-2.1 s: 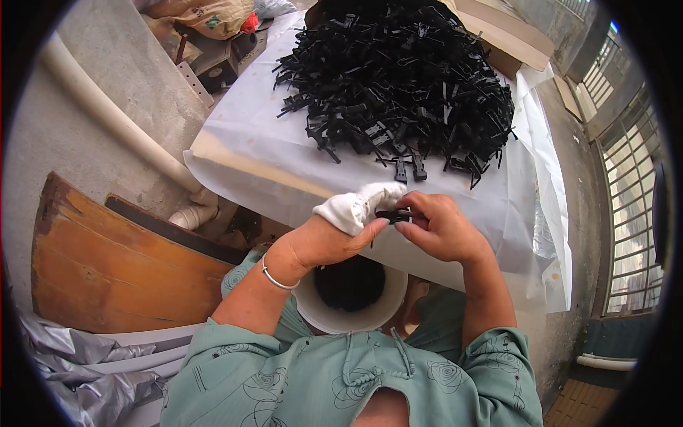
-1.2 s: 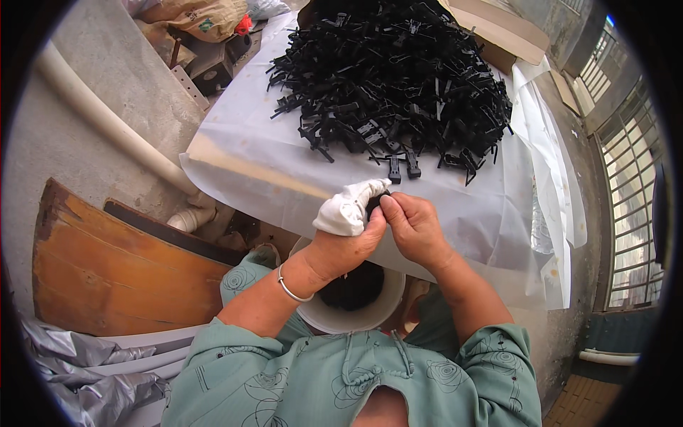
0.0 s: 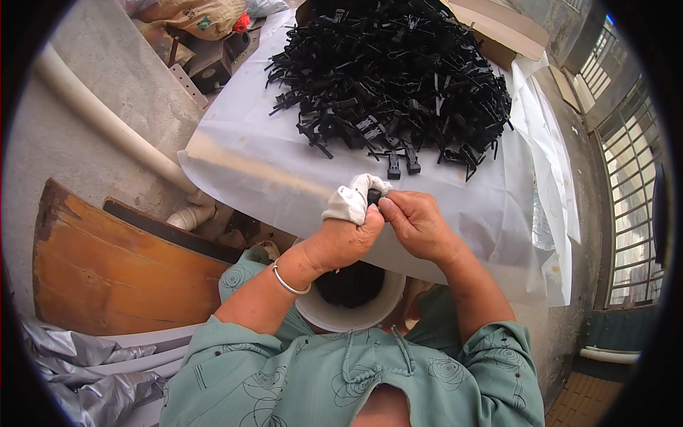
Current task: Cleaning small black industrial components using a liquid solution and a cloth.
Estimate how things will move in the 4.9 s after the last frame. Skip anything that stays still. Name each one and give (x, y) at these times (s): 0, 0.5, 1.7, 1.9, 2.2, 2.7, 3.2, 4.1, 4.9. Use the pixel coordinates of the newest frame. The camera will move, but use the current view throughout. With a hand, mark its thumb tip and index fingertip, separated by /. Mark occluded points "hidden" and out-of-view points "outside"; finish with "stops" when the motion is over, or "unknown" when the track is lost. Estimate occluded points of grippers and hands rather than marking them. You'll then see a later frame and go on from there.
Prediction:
black plastic component: (412, 161) (414, 160) (379, 198) (373, 201) (360, 181) (374, 195) (368, 196) hidden hidden
black plastic component: (394, 165) (394, 165) (394, 165) (394, 165) (394, 165) (394, 165) (394, 165) (403, 168) (373, 204)
left hand: (373, 208)/(382, 190) (379, 217)/(384, 205) (380, 208)/(381, 188) (377, 210)/(379, 188) (371, 192)/(365, 167) (374, 207)/(385, 191) (369, 207)/(381, 186) (362, 194)/(371, 192) (371, 194)/(378, 186)
right hand: (381, 201)/(387, 212) (411, 167)/(422, 165) (383, 196)/(386, 211) (378, 195)/(375, 211) (385, 199)/(385, 203) (385, 200)/(392, 203) (380, 202)/(386, 210) (403, 175)/(421, 174) (381, 215)/(382, 194)

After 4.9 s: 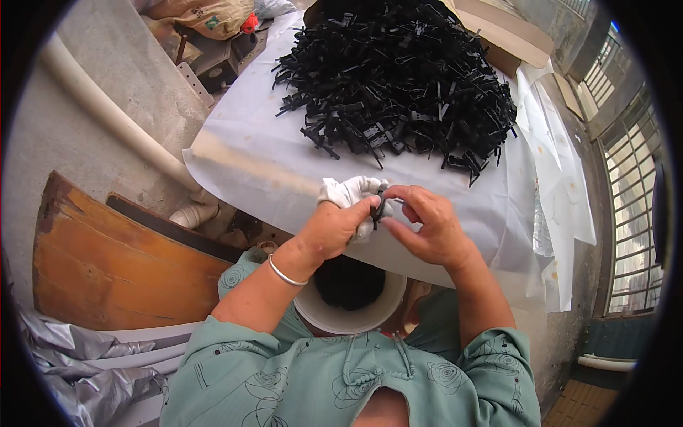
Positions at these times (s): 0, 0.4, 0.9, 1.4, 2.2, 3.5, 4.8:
black plastic component: (379, 207) (384, 196) (375, 203) (361, 182) (371, 201) hidden hidden
black plastic component: hidden hidden hidden hidden hidden (375, 182) (371, 198)
left hand: (377, 197)/(384, 189) (385, 209)/(388, 190) (374, 211)/(377, 188) (366, 190)/(369, 169) (372, 212)/(377, 193) (372, 186)/(379, 177) (374, 209)/(373, 186)
right hand: (386, 218)/(388, 198) (394, 193)/(398, 206) (378, 198)/(375, 216) (392, 207)/(395, 202) (378, 206)/(382, 219) (385, 213)/(393, 205) (376, 199)/(374, 215)

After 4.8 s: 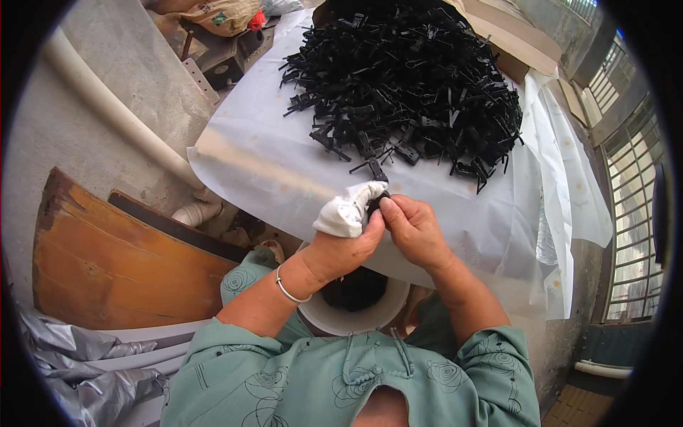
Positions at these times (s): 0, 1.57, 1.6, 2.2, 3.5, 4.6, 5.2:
black plastic component: (377, 171) (388, 172) (388, 172) (384, 207) (375, 202) (380, 199) hidden
left hand: (379, 214)/(379, 190) (357, 210)/(365, 202) (350, 199)/(360, 197) (379, 211)/(383, 193) (380, 210)/(380, 191) (384, 212)/(389, 194) (354, 101)/(340, 89)
right hand: (382, 204)/(380, 219) (386, 184)/(398, 172) (389, 187)/(399, 173) (380, 199)/(395, 205) (380, 197)/(373, 215) (385, 205)/(390, 215) (405, 195)/(412, 211)

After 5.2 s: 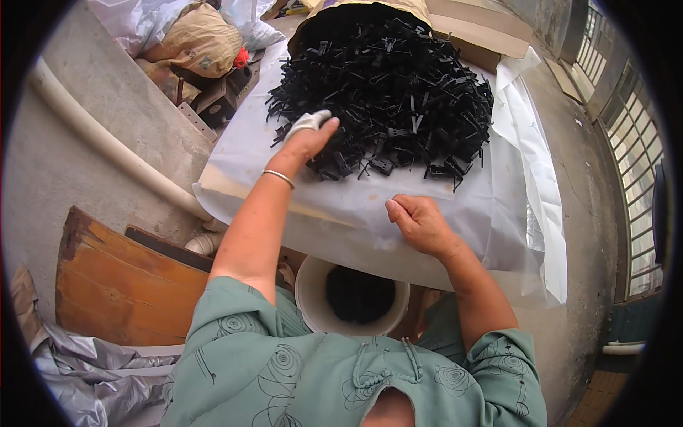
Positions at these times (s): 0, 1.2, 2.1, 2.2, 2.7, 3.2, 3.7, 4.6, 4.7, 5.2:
black plastic component: hidden (328, 219) (345, 219) (351, 209) (349, 210) (362, 214) (363, 219) (363, 219) (360, 217) (365, 245)
left hand: (338, 123)/(326, 114) (322, 222)/(325, 212) (345, 197)/(354, 208) (345, 192)/(357, 208) (355, 210)/(342, 188) (363, 223)/(364, 206) (365, 228)/(365, 203) (362, 228)/(372, 208) (360, 229)/(370, 210) (368, 253)/(374, 237)
right hand: (389, 204)/(400, 219) (384, 214)/(384, 206) (370, 220)/(357, 199) (372, 215)/(370, 200) (362, 223)/(373, 233) (362, 225)/(378, 227) (368, 219)/(376, 227) (372, 222)/(379, 219) (371, 220)/(379, 221) (380, 235)/(389, 241)

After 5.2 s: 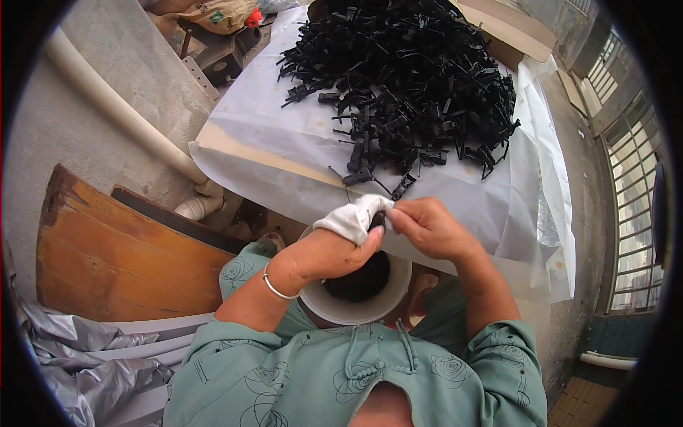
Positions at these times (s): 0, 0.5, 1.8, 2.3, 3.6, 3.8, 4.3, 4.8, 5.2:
black plastic component: (403, 187) (379, 198) (365, 183) (375, 200) hidden hidden hidden hidden hidden
black plastic component: (357, 177) (357, 177) (357, 177) (357, 177) (381, 195) (381, 203) (386, 190) (380, 197) (380, 197)
left hand: (380, 229)/(386, 212) (381, 204)/(381, 179) (373, 193)/(378, 171) (375, 213)/(383, 192) (339, 156)/(384, 178) (369, 184)/(382, 183) (384, 203)/(387, 185) (376, 207)/(380, 183) (378, 205)/(382, 183)
right hand: (392, 211)/(399, 218) (391, 222)/(398, 218) (392, 204)/(395, 196) (379, 204)/(384, 209) (399, 200)/(393, 180) (393, 206)/(385, 185) (391, 192)/(398, 200) (383, 196)/(381, 214) (383, 195)/(381, 213)

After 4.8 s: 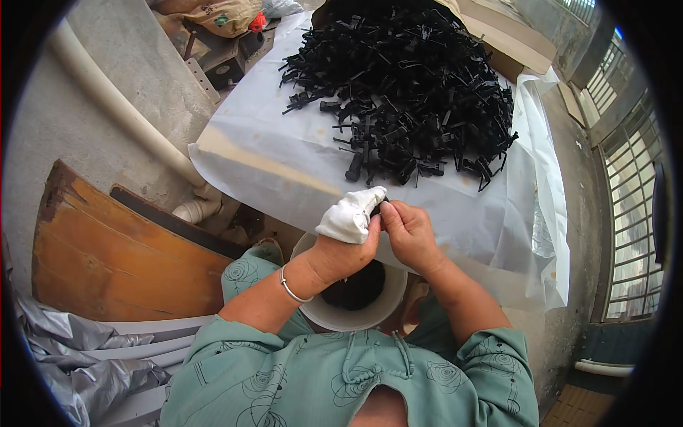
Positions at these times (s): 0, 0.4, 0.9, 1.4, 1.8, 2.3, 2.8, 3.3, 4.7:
black plastic component: (379, 206) (379, 206) (369, 192) (377, 207) (374, 229) hidden hidden hidden hidden
black plastic component: hidden hidden hidden (405, 171) (405, 171) (401, 183) (384, 196) (396, 200) (379, 206)
black plastic component: hidden hidden hidden (430, 168) (430, 168) (432, 192) (425, 187) stops
left hand: (375, 216)/(380, 193) (377, 214)/(381, 192) (374, 199)/(378, 176) (380, 217)/(388, 199) (383, 233)/(386, 220) (380, 202)/(387, 200) (379, 200)/(378, 185) (389, 212)/(394, 195) (381, 215)/(390, 194)
right hand: (382, 206)/(379, 223) (382, 204)/(380, 222) (390, 217)/(393, 204) (384, 215)/(390, 222) (403, 190)/(410, 196) (412, 193)/(419, 186) (379, 237)/(384, 220) (384, 221)/(391, 212) (386, 214)/(394, 215)

